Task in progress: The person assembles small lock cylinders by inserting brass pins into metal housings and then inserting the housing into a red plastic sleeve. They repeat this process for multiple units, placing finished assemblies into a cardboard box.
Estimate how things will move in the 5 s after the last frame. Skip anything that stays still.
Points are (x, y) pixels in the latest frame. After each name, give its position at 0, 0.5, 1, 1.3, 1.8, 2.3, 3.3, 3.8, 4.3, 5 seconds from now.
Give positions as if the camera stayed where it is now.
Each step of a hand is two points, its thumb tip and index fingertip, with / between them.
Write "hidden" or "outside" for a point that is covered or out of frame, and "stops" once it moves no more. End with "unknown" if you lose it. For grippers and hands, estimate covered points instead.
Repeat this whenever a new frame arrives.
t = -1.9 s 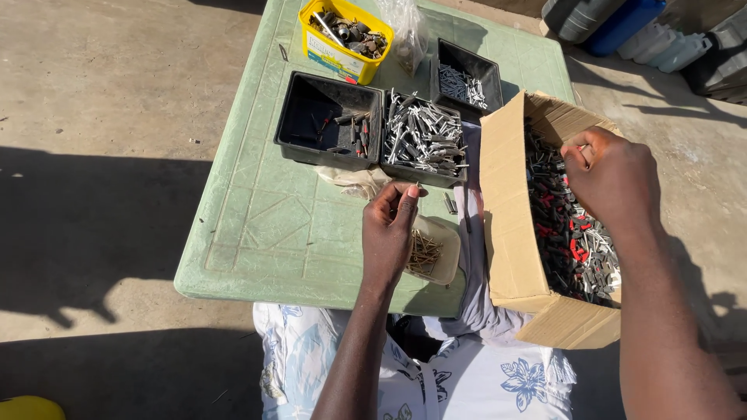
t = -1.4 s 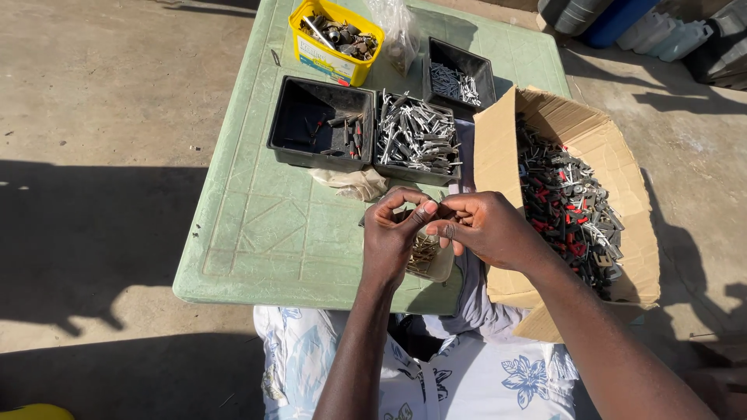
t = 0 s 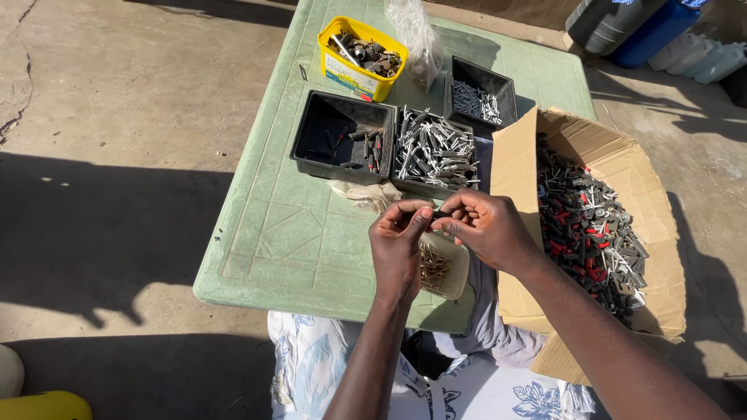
small red plastic sleeve: hidden hidden (447, 217) (442, 216) (430, 211) (435, 218) hidden hidden (435, 227) (434, 229)
small dark cylindrical housing: (440, 215) (440, 216) (453, 212) (461, 209) (474, 205) (455, 216) hidden hidden hidden hidden
left hand: (433, 207)/(429, 202) (442, 208)/(436, 210) (437, 210)/(436, 211) (433, 209)/(431, 209) (420, 203)/(421, 201) (429, 207)/(432, 208) (432, 207)/(427, 214) (429, 208)/(425, 216) (433, 207)/(431, 214) (428, 207)/(428, 220)
right hand: (440, 219)/(440, 211) (442, 216)/(438, 215) (449, 206)/(444, 217) (443, 205)/(441, 215) (471, 190)/(458, 201) (456, 200)/(439, 209) (436, 211)/(433, 227) (438, 212)/(435, 228) (438, 213)/(435, 237) (441, 212)/(450, 242)

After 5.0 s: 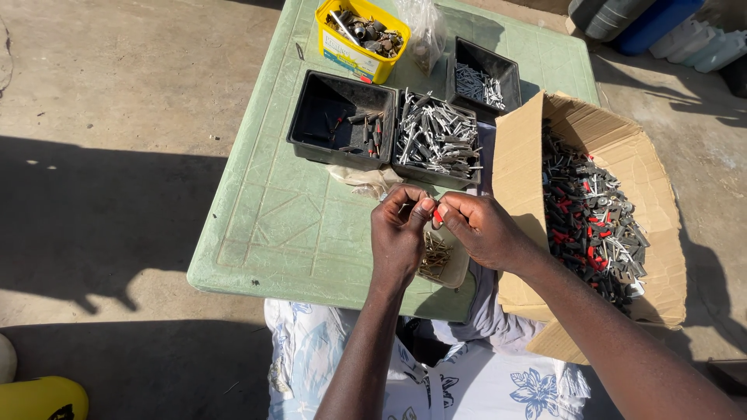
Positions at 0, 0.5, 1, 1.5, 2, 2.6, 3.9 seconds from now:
small red plastic sleeve: (438, 217) (439, 212) (442, 211) (445, 209) (437, 208) (444, 203) hidden
left hand: (432, 195)/(432, 208) (433, 193)/(431, 204) (439, 193)/(434, 204) (444, 190)/(444, 200) (434, 193)/(432, 200) (437, 192)/(436, 200) (423, 191)/(419, 198)
right hand: (445, 200)/(453, 230) (447, 199)/(449, 229) (438, 204)/(451, 233) (448, 207)/(447, 227) (440, 206)/(441, 230) (449, 196)/(449, 218) (622, 185)/(610, 190)

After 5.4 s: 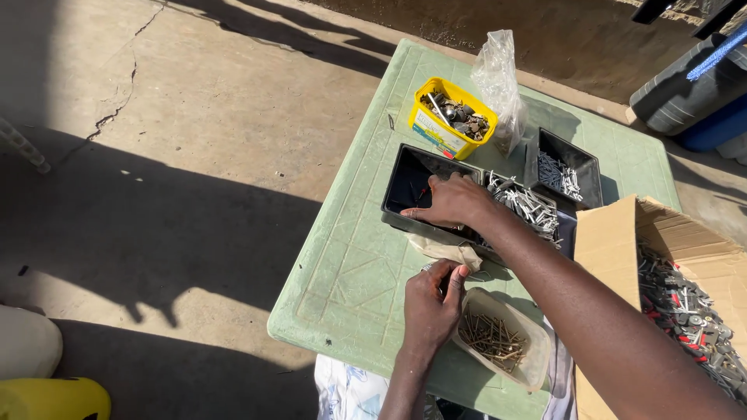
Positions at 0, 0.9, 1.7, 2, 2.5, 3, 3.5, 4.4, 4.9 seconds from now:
handful of dark cylinder parts with pins: hidden hidden hidden hidden (420, 199) (434, 197) (451, 185) (482, 287) (487, 307)
left hand: (464, 266)/(467, 277) (459, 260)/(463, 276) (460, 262)/(465, 276) (457, 259)/(464, 272) (458, 258)/(464, 274) (456, 258)/(463, 273) (450, 255)/(464, 269) (453, 265)/(485, 249) (452, 273)/(494, 261)
right hand: (400, 215)/(435, 188) (405, 186)/(434, 172) (410, 214)/(412, 183) (406, 213)/(406, 183) (418, 203)/(410, 178) (426, 193)/(423, 183) (451, 168)/(441, 167) (476, 285)/(459, 269) (517, 328)/(530, 310)

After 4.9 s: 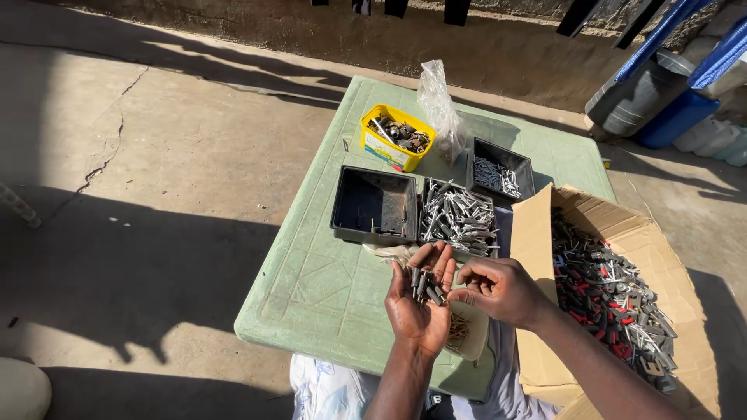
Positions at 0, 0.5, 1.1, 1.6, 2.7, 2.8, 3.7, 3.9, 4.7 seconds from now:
handful of dark cylinder parts with pins: (425, 287) (428, 287) (431, 275) (425, 277) (431, 282) (421, 275) (427, 274) (431, 274) (440, 282)
small red plastic sleeve: hidden hidden hidden hidden (453, 271) (442, 268) (450, 264) (456, 259) (524, 236)
small dark cylindrical housing: hidden (445, 291) (457, 262) (454, 271) hidden hidden hidden hidden hidden
left hand: (394, 262)/(429, 247) (398, 262)/(429, 247) (455, 263)/(450, 259) (449, 265)/(448, 272) (453, 266)/(462, 268) (433, 262)/(443, 265) (447, 262)/(443, 264) (461, 265)/(451, 267) (467, 269)/(469, 277)
right hand: (451, 301)/(461, 284) (443, 299)/(445, 285) (460, 265)/(458, 257) (454, 270)/(456, 283) (457, 267)/(457, 297) (463, 269)/(466, 301) (453, 263)/(449, 263) (458, 258)/(452, 257) (520, 223)/(513, 235)

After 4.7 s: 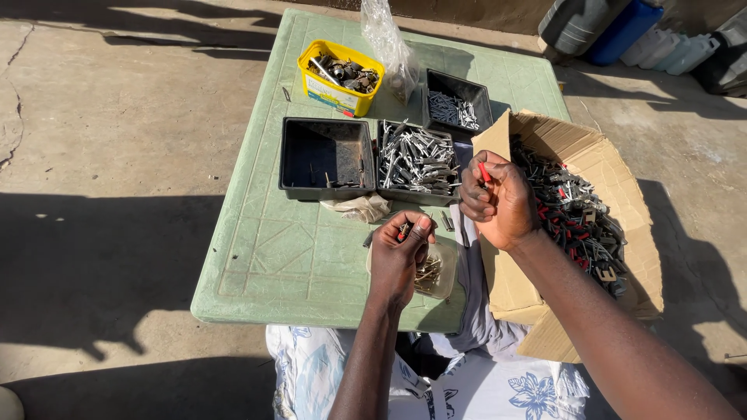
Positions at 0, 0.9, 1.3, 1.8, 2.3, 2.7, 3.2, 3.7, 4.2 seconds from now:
handful of dark cylinder parts with pins: (404, 232) (396, 232) (398, 236) (401, 242) (385, 231) (388, 233) (379, 230) (387, 229) (390, 229)
small dark cylindrical housing: hidden hidden hidden hidden (425, 219) (427, 216) (410, 219) (410, 222) hidden
left hand: (429, 216)/(432, 223) (420, 216)/(424, 217) (385, 206)/(400, 196) (375, 218)/(401, 197) (411, 211)/(411, 213) (414, 207)/(415, 205) (399, 210)/(401, 212) (398, 209)/(411, 209) (418, 215)/(416, 213)
right hand: (479, 160)/(473, 173) (484, 195)/(483, 196) (425, 247)/(430, 253) (415, 253)/(420, 243) (424, 228)/(424, 217) (420, 221)/(424, 205) (426, 220)/(427, 217) (448, 208)/(452, 202) (425, 215)/(427, 228)

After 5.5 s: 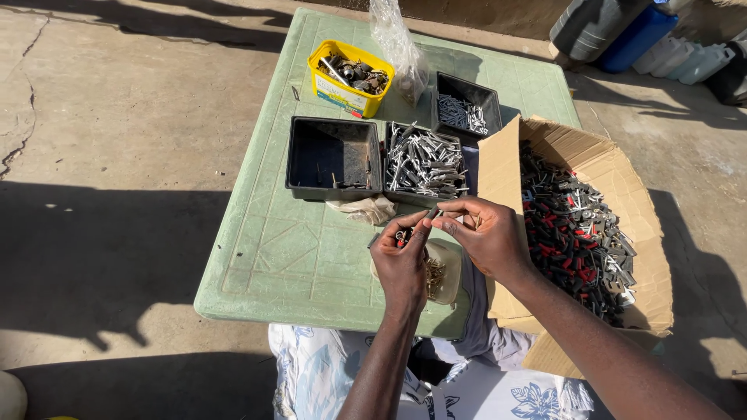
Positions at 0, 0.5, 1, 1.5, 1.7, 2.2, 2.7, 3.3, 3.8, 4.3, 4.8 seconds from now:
handful of dark cylinder parts with pins: (402, 237) (406, 239) (409, 240) (404, 240) (403, 240) (383, 234) (400, 247) (405, 243) (396, 239) (396, 239) (386, 235)
small dark cylindrical housing: (432, 213) (438, 218) (441, 215) (432, 219) (475, 193) hidden hidden hidden hidden hidden hidden
dark cylinder with red insert: hidden hidden hidden hidden hidden hidden (413, 245) (429, 219) (429, 223) (428, 227) (421, 216)
left hand: (430, 216)/(424, 211) (429, 222)/(434, 220) (433, 221)/(431, 217) (426, 219)/(427, 209) (429, 219)/(432, 205) (404, 216)/(413, 210) (381, 220)/(410, 201) (418, 219)/(425, 226) (421, 223)/(420, 217) (417, 220)/(420, 228) (403, 217)/(406, 217)
right hand: (434, 220)/(438, 205) (433, 224)/(438, 210) (437, 219)/(439, 199) (443, 215)/(436, 211) (490, 193)/(482, 191) (607, 189)/(595, 189) (414, 254)/(408, 232) (435, 227)/(435, 219) (430, 232)/(435, 229) (428, 229)/(434, 239) (439, 209)/(447, 220)

